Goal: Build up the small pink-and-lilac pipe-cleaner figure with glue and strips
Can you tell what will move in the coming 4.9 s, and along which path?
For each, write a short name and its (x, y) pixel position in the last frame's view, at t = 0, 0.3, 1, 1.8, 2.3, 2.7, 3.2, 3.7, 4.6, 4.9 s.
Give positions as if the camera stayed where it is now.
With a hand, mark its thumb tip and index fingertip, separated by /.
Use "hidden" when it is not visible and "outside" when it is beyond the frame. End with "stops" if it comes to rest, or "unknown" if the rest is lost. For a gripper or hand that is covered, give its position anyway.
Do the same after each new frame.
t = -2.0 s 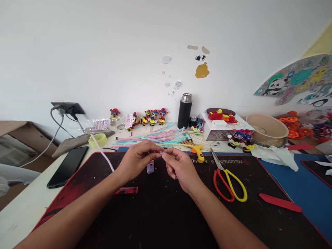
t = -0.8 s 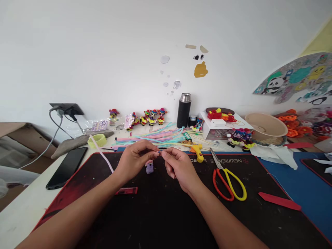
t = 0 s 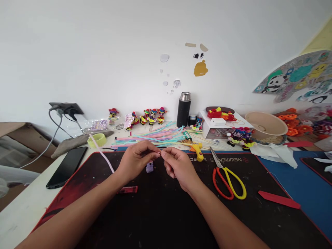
left hand: (160, 153)/(159, 153) (160, 153)/(159, 154) (159, 155)/(162, 156) (156, 155)/(157, 158) (156, 155)/(157, 159) (156, 155)/(156, 160) (157, 154)/(158, 156) (158, 155)/(160, 156) stops

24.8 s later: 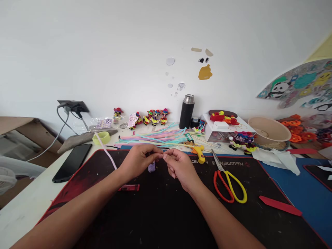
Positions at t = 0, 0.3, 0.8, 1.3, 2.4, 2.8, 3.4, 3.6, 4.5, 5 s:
tiny pink craft piece: (163, 155) (163, 154) (162, 153) (157, 149) hidden hidden hidden hidden (128, 170) hidden
left hand: (162, 154)/(162, 157) (162, 154)/(163, 156) (158, 150)/(160, 151) (160, 145)/(155, 146) (126, 172)/(129, 175) (127, 171)/(128, 174) (127, 169)/(129, 172) (127, 168)/(129, 170) (128, 166)/(128, 168) (129, 168)/(128, 170)
right hand: (162, 154)/(164, 157) (162, 152)/(164, 156) (163, 152)/(161, 154) (163, 152)/(161, 154) (157, 157)/(158, 160) (158, 158)/(158, 161) (158, 159)/(158, 162) (157, 159)/(158, 162) stops

